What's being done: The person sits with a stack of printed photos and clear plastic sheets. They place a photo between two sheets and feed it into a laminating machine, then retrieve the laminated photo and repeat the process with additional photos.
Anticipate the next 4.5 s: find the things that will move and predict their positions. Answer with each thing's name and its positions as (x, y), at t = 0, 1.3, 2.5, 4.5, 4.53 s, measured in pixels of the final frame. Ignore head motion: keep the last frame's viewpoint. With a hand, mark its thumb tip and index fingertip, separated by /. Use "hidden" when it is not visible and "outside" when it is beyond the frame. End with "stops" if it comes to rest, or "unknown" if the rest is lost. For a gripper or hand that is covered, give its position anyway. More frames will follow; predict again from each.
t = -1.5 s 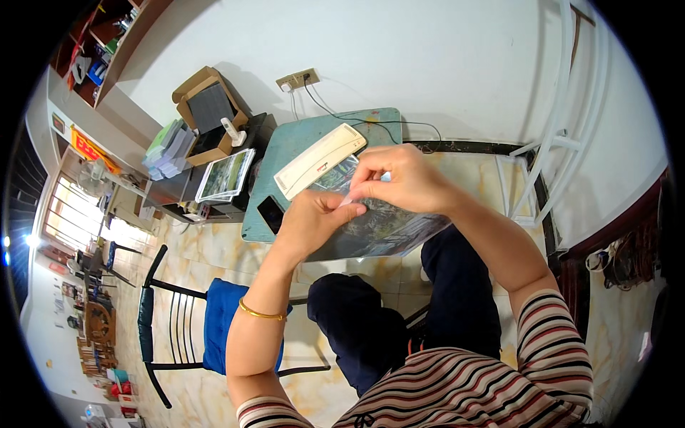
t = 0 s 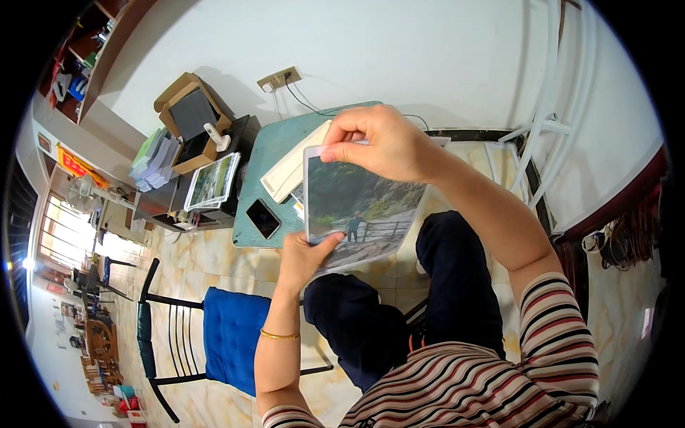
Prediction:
gorge photo in clear laminating pouch: (359, 201) (345, 211) (340, 195) (379, 212) (382, 211)
left hand: (338, 239)/(334, 238) (286, 194)/(285, 191) (274, 173)/(272, 182) (336, 222)/(325, 227) (333, 224)/(322, 229)
right hand: (328, 157)/(333, 153) (382, 170)/(385, 159) (432, 178)/(435, 178) (366, 158)/(369, 158) (369, 155)/(372, 155)

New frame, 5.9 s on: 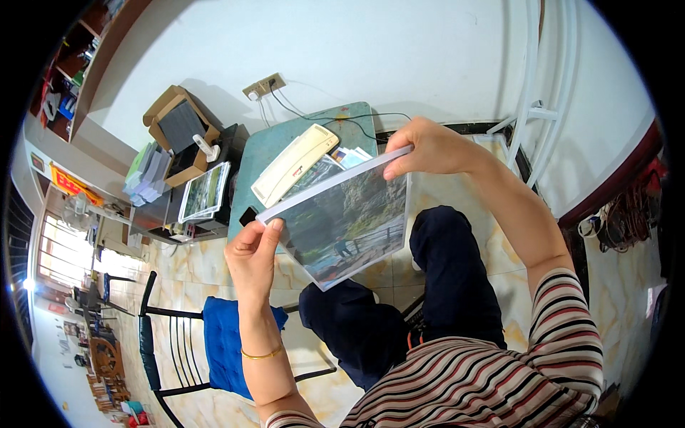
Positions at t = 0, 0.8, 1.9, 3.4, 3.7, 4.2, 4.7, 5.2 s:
gorge photo in clear laminating pouch: (345, 221) (320, 220) (375, 237) (371, 242) (372, 239) (374, 234) (376, 237) (370, 202)
left hand: (274, 223)/(278, 225) (248, 226)/(255, 221) (369, 276)/(367, 271) (362, 237)/(353, 218) (358, 239)/(357, 218) (375, 242)/(364, 217) (384, 253)/(364, 216) (341, 214)/(341, 210)
right hand: (389, 175)/(393, 169) (386, 228)/(382, 226) (409, 225)/(406, 223) (363, 217)/(353, 209) (375, 240)/(365, 226) (401, 281)/(398, 271) (386, 210)/(393, 200) (392, 202)/(392, 194)

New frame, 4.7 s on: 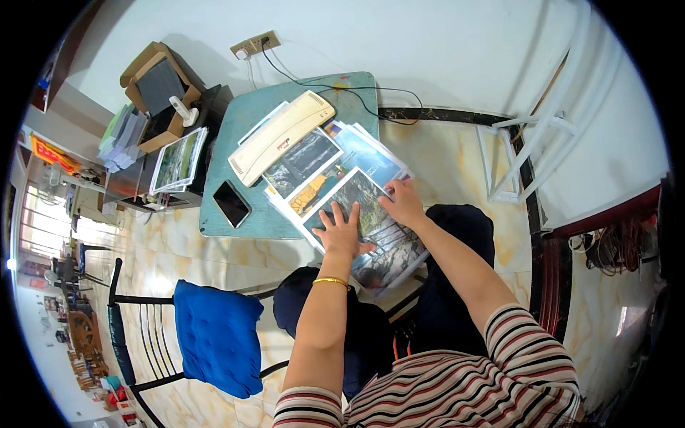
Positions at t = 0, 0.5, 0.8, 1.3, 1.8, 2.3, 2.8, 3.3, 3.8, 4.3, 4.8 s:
gorge photo in clear laminating pouch: (366, 229) (369, 196) (357, 200) (360, 217) (357, 221) (361, 219) (350, 213) (354, 222) (343, 223) stops
left hand: (374, 248)/(355, 204) (332, 207)/(331, 199) (254, 225)/(304, 206) (339, 258)/(345, 254) (340, 265)/(347, 257) (325, 292)/(328, 287) (334, 254)/(340, 251) (337, 265)/(344, 261) (316, 257)/(322, 253) (328, 269)/(333, 263) (317, 272)/(326, 263)
right hand: (381, 200)/(389, 188) (398, 202)/(398, 192) (388, 228)/(380, 230) (333, 265)/(324, 251) (391, 174)/(392, 154) (388, 212)/(384, 214) (310, 224)/(300, 208) (371, 189)/(367, 173) (355, 214)/(353, 196) (332, 230)/(325, 212) (341, 207)/(338, 187)

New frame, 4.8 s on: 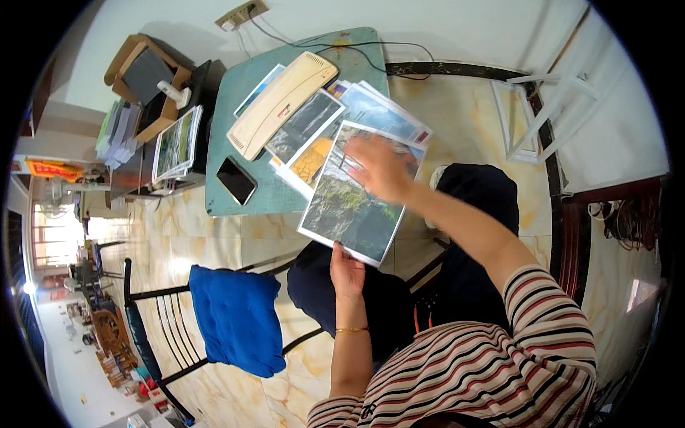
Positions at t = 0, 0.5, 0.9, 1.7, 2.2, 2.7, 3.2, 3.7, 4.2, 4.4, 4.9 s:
gorge photo in clear laminating pouch: (363, 193) (367, 191) (364, 192) (364, 195) (366, 190) (365, 192) (356, 188) (388, 215) (357, 169) (349, 179) (359, 189)
left hand: (334, 243)/(343, 233) (340, 242)/(347, 234) (341, 242)/(347, 235) (340, 246)/(347, 237) (345, 242)/(351, 230) (348, 246)/(346, 238) (328, 258)/(306, 240) (369, 261)/(370, 258) (356, 215)/(362, 213) (353, 229)/(359, 224) (357, 245)/(362, 237)
right hand: (356, 173)/(351, 153) (343, 229)/(332, 214) (383, 134)/(381, 117) (347, 165)/(338, 148) (337, 248)/(325, 228) (426, 139)/(424, 121) (392, 191)/(387, 190) (385, 191)/(377, 193) (341, 203)/(329, 189) (338, 235)/(328, 225) (404, 118)/(401, 104)

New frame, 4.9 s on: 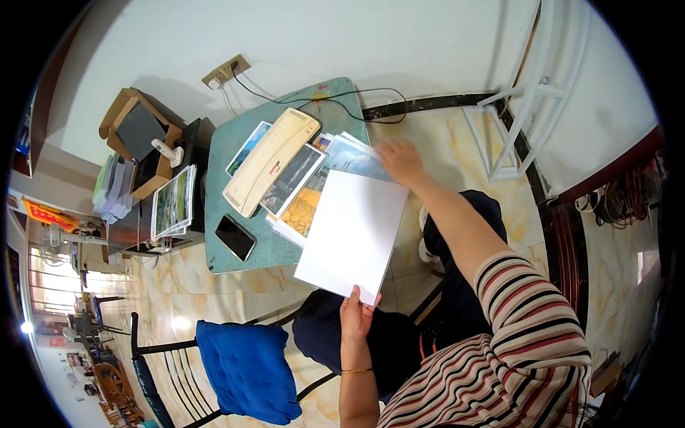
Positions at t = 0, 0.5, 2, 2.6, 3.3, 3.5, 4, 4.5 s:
left hand: (356, 288)/(360, 280) (309, 278)/(313, 268) (290, 271)/(292, 262) stops
right hand: (385, 162)/(381, 149) (427, 185)/(425, 183) (414, 210)/(411, 208) (415, 218)/(412, 214) (417, 212)/(414, 207) stops

